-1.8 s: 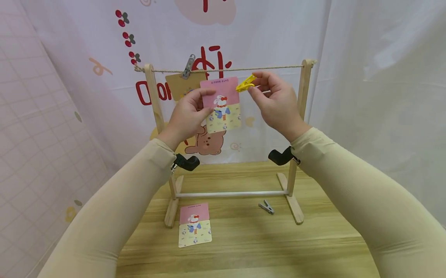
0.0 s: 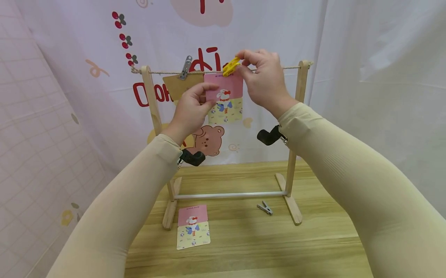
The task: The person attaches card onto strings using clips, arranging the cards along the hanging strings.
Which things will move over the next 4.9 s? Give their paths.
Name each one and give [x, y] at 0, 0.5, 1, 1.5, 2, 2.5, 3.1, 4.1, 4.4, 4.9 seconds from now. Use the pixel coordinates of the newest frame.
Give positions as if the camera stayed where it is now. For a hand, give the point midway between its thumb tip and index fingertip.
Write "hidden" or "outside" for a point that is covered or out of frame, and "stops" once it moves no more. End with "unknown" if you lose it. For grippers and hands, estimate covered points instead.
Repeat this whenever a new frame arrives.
left hand: [218, 93] [218, 94] [218, 94] [219, 95] [219, 94] [218, 95] [218, 96] [217, 99] [216, 101] [213, 107]
right hand: [235, 62] [233, 63] [231, 65] [232, 64] [231, 65] [231, 63] [232, 66] [233, 81] [233, 86] [236, 94]

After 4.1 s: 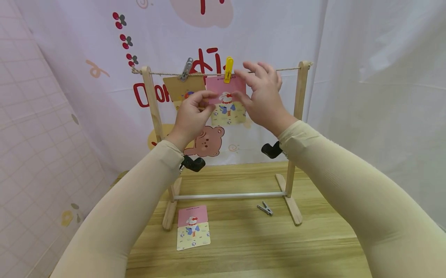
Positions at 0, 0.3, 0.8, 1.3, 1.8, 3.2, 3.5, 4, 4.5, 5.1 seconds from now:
left hand: [217, 100] [216, 101] [213, 107] [212, 118] [214, 131] [214, 165] [213, 174] [209, 192] [202, 208] [197, 216]
right hand: [233, 81] [234, 87] [236, 95] [239, 108] [241, 124] [250, 165] [252, 175] [257, 190] [259, 202] [262, 207]

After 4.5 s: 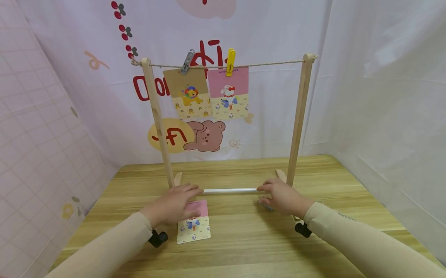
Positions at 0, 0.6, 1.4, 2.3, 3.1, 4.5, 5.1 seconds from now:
pink and yellow cartoon card: [194, 222] [194, 222] [194, 222] [195, 221] [196, 222] [202, 218] [206, 211]
left hand: [202, 203] [197, 211] [195, 217] [195, 216] [195, 215] [201, 209] [205, 199]
right hand: [260, 198] [262, 203] [263, 207] [264, 211] [262, 212] [261, 206] [262, 205]

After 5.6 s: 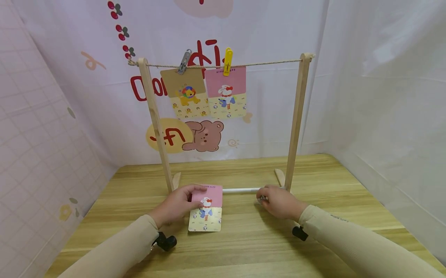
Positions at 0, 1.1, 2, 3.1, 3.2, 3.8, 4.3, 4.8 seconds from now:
pink and yellow cartoon card: [206, 208] [212, 186] [219, 171] [233, 152] [234, 150] [237, 141] [240, 135] [241, 128]
gray clothespin: [262, 198] [262, 186] [262, 175] [264, 155] [265, 153] [267, 142] [269, 132] [271, 125]
left hand: [206, 198] [208, 180] [214, 167] [229, 149] [230, 148] [234, 139] [236, 133] [238, 127]
right hand: [261, 202] [260, 188] [260, 175] [265, 156] [266, 154] [270, 143] [273, 132] [275, 125]

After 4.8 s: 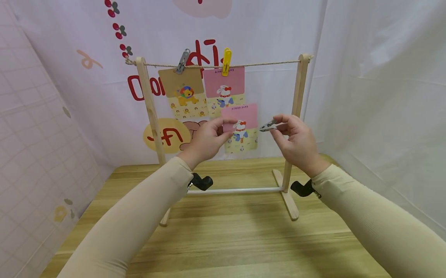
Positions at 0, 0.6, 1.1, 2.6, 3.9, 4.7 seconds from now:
pink and yellow cartoon card: [240, 128] [243, 122] [248, 110] [259, 93] stops
gray clothespin: [269, 126] [272, 113] [277, 95] [279, 58] [273, 59] [269, 62]
left hand: [236, 127] [240, 120] [245, 109] [255, 90] stops
right hand: [273, 126] [278, 112] [284, 93] [285, 55] [276, 55] [274, 55]

